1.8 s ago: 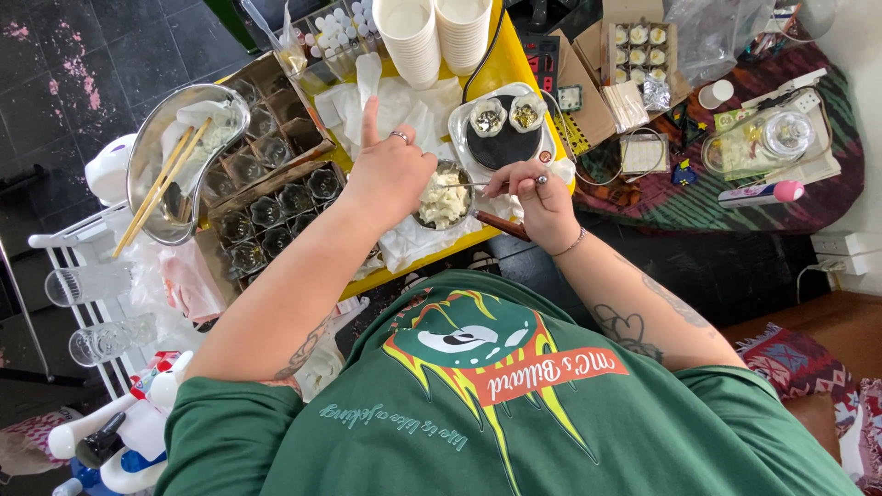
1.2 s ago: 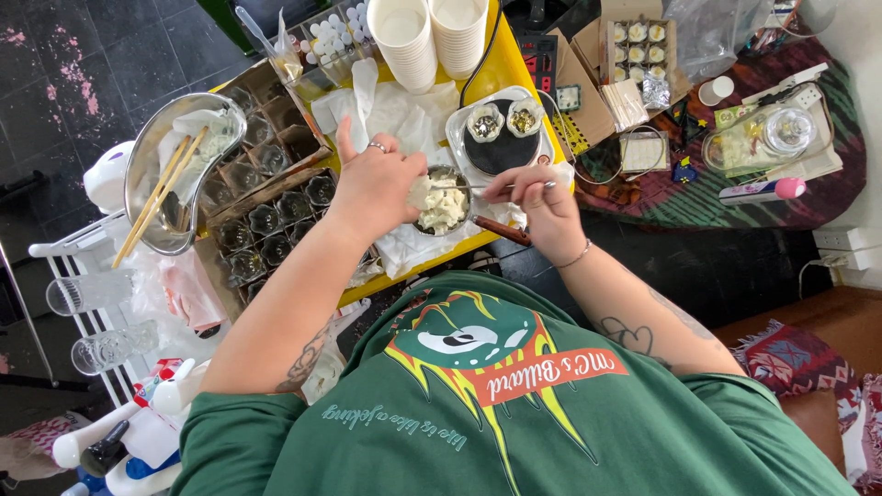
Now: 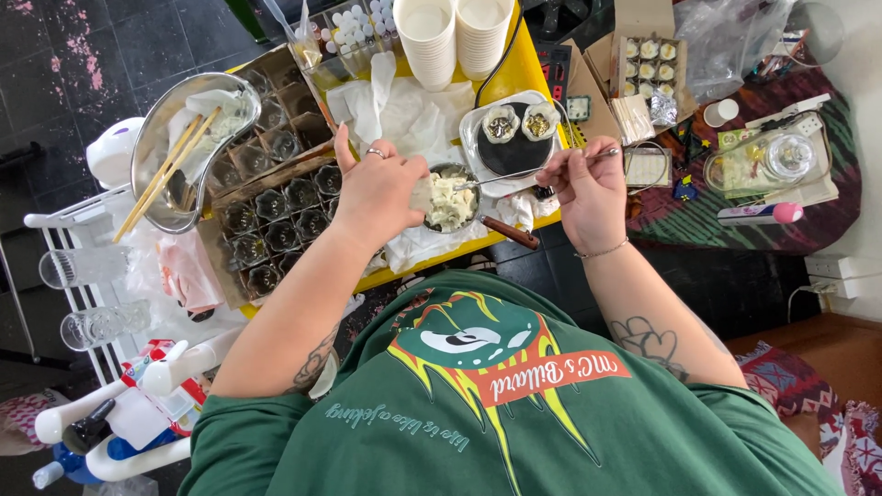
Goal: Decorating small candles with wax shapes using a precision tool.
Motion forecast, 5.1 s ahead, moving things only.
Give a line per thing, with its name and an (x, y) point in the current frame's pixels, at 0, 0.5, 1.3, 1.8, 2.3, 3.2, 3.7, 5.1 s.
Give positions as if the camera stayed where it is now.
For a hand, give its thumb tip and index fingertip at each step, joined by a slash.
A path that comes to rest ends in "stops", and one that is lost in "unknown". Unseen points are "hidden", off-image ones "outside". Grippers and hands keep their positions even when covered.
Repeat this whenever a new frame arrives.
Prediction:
long thin metal tool: (531, 171) (511, 205) (510, 207) (521, 182) (520, 184) (517, 173) (517, 171) (504, 210)
left hand: (419, 220)/(422, 178) (427, 225)/(428, 189) (436, 224)/(436, 183) (433, 224)/(439, 190) (434, 219)/(443, 187) (433, 227)/(441, 185) (434, 219)/(443, 181) (438, 208)/(446, 175)
right hand: (578, 153)/(586, 153) (538, 216)/(555, 216) (531, 214)/(546, 216) (557, 173)/(573, 173) (556, 172)/(573, 177) (559, 156)/(569, 161) (564, 156)/(574, 161) (542, 212)/(551, 220)

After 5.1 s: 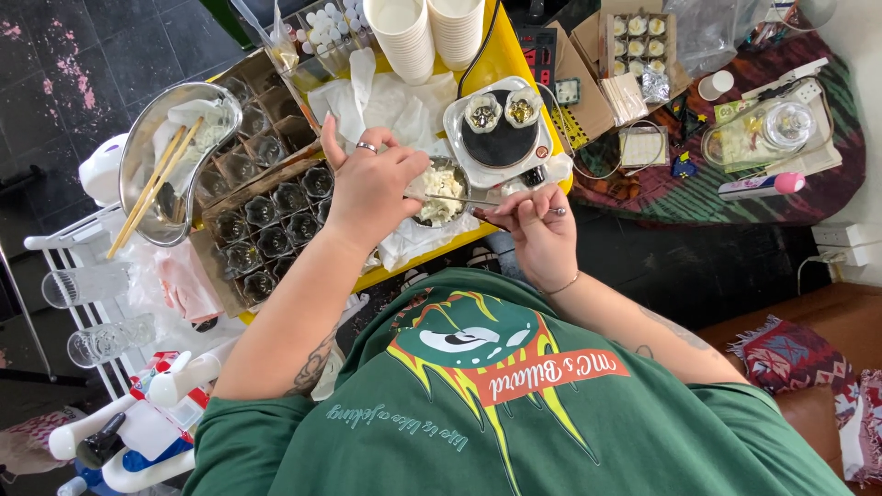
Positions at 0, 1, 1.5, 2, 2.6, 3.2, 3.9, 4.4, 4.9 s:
long thin metal tool: (485, 203) (489, 189) (486, 192) (494, 194) (490, 178) (504, 171) (479, 211) (489, 202) (489, 182)
left hand: (419, 205)/(423, 171) (417, 212)/(415, 178) (413, 210)/(415, 178) (416, 215)/(420, 179) (403, 212)/(409, 179) (403, 210)/(403, 176) (408, 204)/(423, 176) (418, 201)/(413, 162) (415, 196)/(428, 171)
right hand: (524, 201)/(534, 209) (532, 182)/(550, 190) (525, 185)/(543, 194) (529, 192)/(547, 200) (533, 164)/(546, 169) (559, 150)/(564, 156) (502, 206)/(516, 202) (519, 202)/(534, 198) (519, 174)/(538, 174)

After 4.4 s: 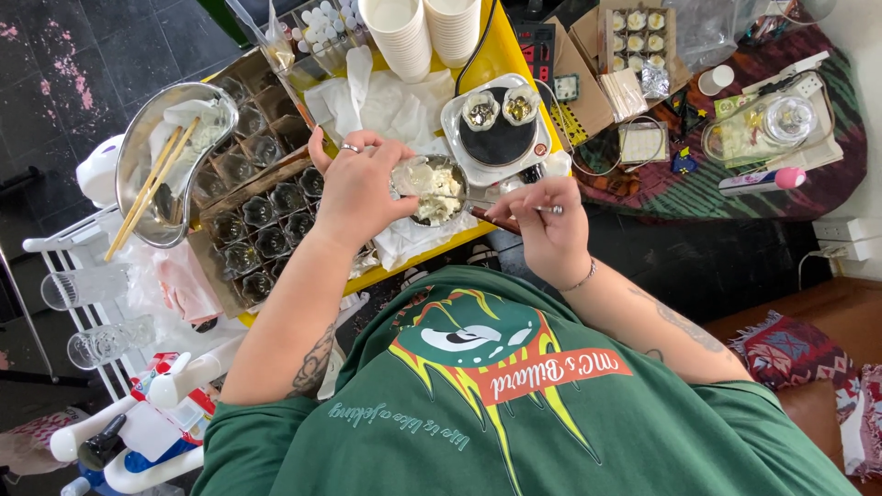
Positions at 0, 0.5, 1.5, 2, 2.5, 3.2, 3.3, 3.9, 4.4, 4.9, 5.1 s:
long thin metal tool: (488, 203) (488, 183) (510, 196) (509, 197) (480, 214) (462, 214) (461, 214) hidden hidden (469, 214) (451, 205)
small faceted glass candle: (411, 178) (420, 185) (405, 184) (393, 196) (404, 211) (419, 192) (417, 193) (399, 198) (398, 208) (395, 213) (408, 209)
left hand: (416, 201)/(411, 163) (413, 197)/(427, 171) (406, 199)/(403, 167) (390, 214)/(394, 178) (426, 227)/(401, 189) (431, 201)/(397, 189) (430, 202)/(398, 188) (419, 213)/(385, 183) (419, 229)/(386, 193) (410, 232)/(384, 195) (420, 227)/(397, 197)
right hand: (518, 203)/(533, 198) (518, 174)/(537, 174) (552, 188)/(569, 188) (567, 194)/(553, 188) (493, 234)/(492, 238) (466, 226)/(470, 233) (462, 227)/(468, 231) (453, 250)/(473, 249) (455, 240)/(477, 242) (462, 220)/(476, 229) (459, 206)/(468, 222)

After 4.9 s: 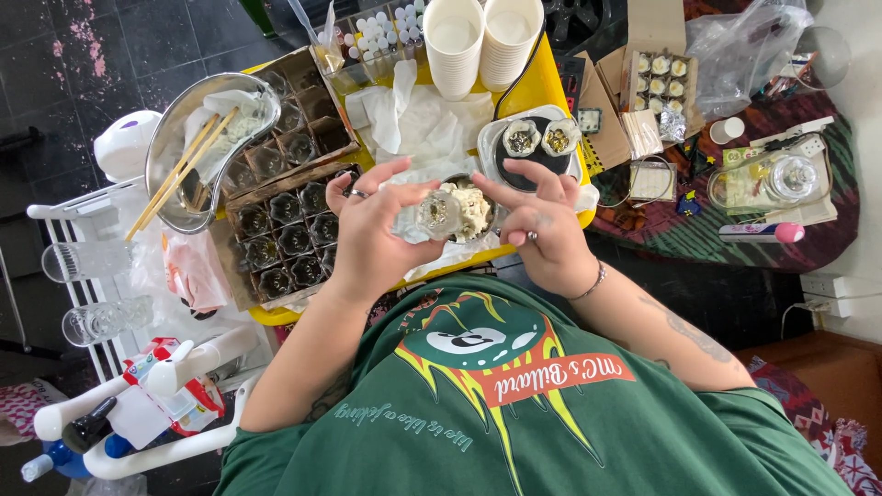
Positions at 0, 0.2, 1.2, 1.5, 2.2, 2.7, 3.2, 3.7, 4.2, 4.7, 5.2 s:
long thin metal tool: (504, 223) (490, 212) (505, 225) (509, 228) hidden hidden (528, 204) (531, 233) (539, 253) (552, 254) (548, 239)
small faceted glass candle: (431, 215) (445, 213) (436, 211) (437, 215) (438, 218) (439, 213) (423, 201) (509, 178) (539, 170) (546, 173) (547, 145)
left hand: (442, 235)/(425, 196) (452, 231)/(438, 199) (450, 238)/(424, 193) (448, 234)/(428, 193) (454, 241)/(442, 198) (457, 233)/(434, 194) (433, 224)/(410, 185) (498, 205)/(487, 158) (514, 191)/(530, 156) (512, 191)/(534, 159) (511, 190)/(534, 150)
right hand: (497, 228)/(509, 239) (499, 214)/(503, 231) (491, 254)/(519, 258) (504, 232)/(523, 235) (483, 266)/(502, 261) (498, 258)/(515, 259) (595, 176)/(569, 201) (560, 248)/(544, 255) (558, 269)/(548, 276) (572, 265)/(565, 276) (583, 257)/(560, 261)

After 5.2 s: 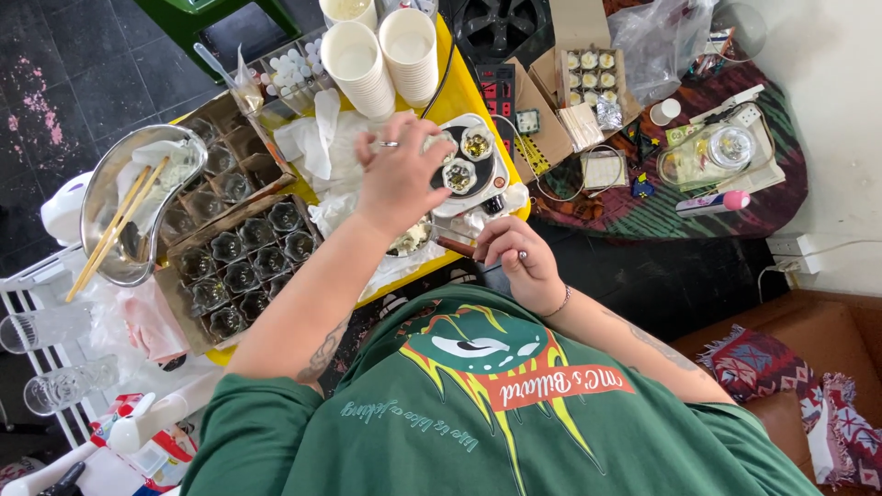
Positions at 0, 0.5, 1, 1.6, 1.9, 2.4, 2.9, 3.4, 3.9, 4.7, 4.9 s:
long thin metal tool: (475, 242) (462, 252) (444, 244) (433, 254) (431, 267) (410, 259) (395, 260) (394, 261) (438, 246) (518, 189) (537, 155)
left hand: (441, 199)/(455, 157) (342, 205)/(322, 184) (364, 223)/(355, 205) (361, 236)/(354, 219) (360, 234)/(353, 216) (353, 234)/(347, 215) (344, 236)/(336, 220) (344, 238)/(338, 222) (340, 232)/(332, 217) (368, 200)/(359, 177) (427, 183)/(409, 138)
right hand: (508, 256)/(492, 262) (470, 276)/(468, 276) (437, 297)/(430, 287) (422, 307)/(416, 293) (433, 320)/(419, 303) (410, 311)/(403, 298) (390, 299)/(369, 288) (389, 316)/(373, 301) (463, 266)/(459, 256) (595, 177)/(581, 175) (622, 145)/(607, 143)

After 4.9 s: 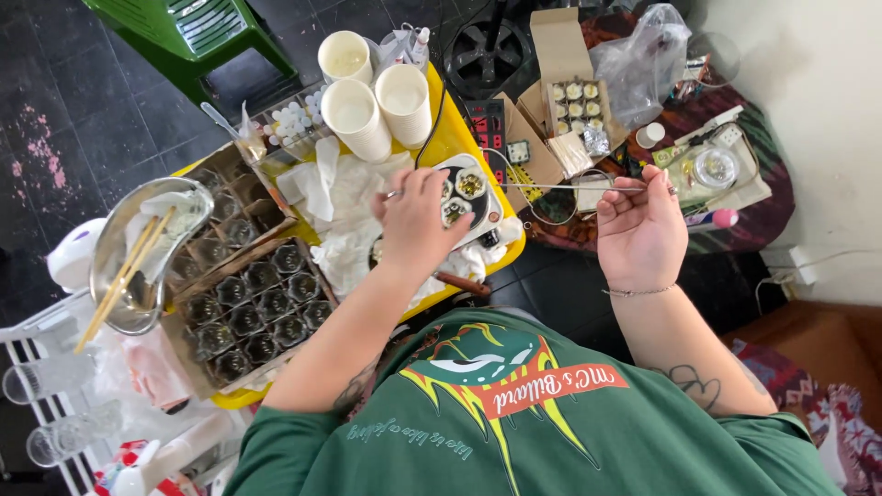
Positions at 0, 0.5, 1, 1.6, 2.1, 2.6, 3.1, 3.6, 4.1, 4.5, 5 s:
long thin metal tool: (576, 187) (581, 157) (498, 145) (497, 149) (498, 155) (497, 162) (497, 159) (493, 155) (493, 156) (492, 162) (490, 150)
left hand: (467, 218)/(448, 175) (486, 193)/(459, 164) (486, 187)/(469, 158) (483, 189)/(470, 161) (479, 190)/(471, 163) (477, 190)/(469, 165) (479, 191)/(466, 168) (476, 192)/(466, 167) (473, 193)/(464, 172) stops
right hand: (664, 177)/(648, 174) (665, 134)/(650, 128) (527, 139)/(521, 130) (511, 145)/(505, 140) (514, 152)/(508, 148) (507, 170)/(499, 161) (504, 168)/(495, 157) (497, 158)/(495, 148) (500, 160)/(493, 151) (498, 167)/(493, 158) (498, 146)/(493, 135)

